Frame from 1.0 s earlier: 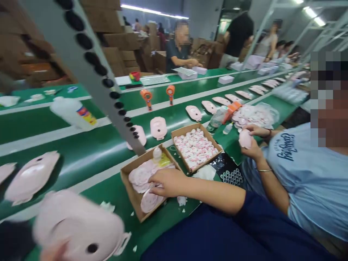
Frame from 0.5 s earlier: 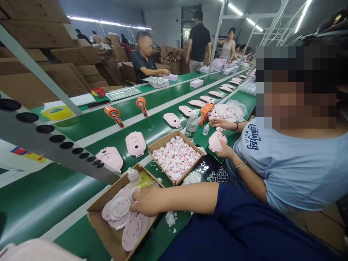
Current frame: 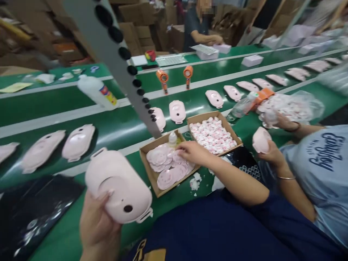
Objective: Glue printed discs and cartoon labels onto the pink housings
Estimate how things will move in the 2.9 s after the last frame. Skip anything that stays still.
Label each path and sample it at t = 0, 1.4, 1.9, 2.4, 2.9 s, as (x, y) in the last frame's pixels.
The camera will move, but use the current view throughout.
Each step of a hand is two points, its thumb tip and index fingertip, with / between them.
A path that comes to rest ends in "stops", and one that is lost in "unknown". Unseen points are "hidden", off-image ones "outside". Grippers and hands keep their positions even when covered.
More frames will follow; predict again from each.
pink printed disc: hidden (153, 176) (157, 180) (150, 182) (153, 182)
right hand: (178, 154)/(174, 153) (160, 188)/(150, 177) (157, 186)/(155, 184) (150, 190)/(149, 184) (159, 186)/(153, 183)

